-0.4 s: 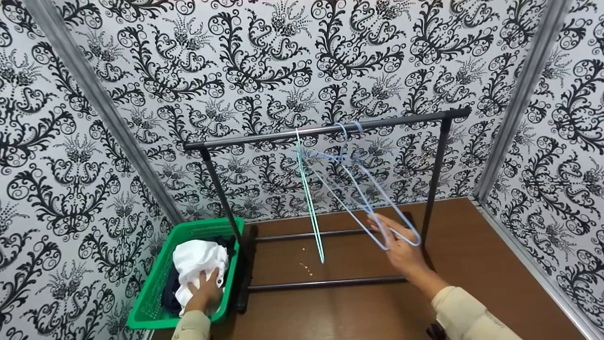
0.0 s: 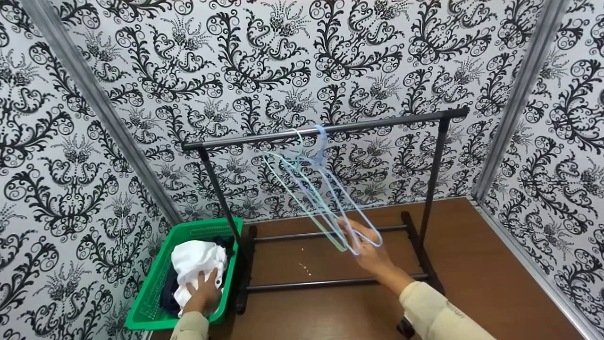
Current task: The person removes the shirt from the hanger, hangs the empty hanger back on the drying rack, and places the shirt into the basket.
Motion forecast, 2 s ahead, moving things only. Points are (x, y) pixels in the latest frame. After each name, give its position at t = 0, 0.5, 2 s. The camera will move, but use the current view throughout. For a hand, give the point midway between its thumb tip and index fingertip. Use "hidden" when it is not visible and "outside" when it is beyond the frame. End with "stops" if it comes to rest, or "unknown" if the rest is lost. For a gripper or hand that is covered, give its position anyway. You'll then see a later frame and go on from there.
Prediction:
pair of light blue hangers: (338, 200) (333, 199) (326, 200)
right hand: (345, 228) (344, 227) (416, 245)

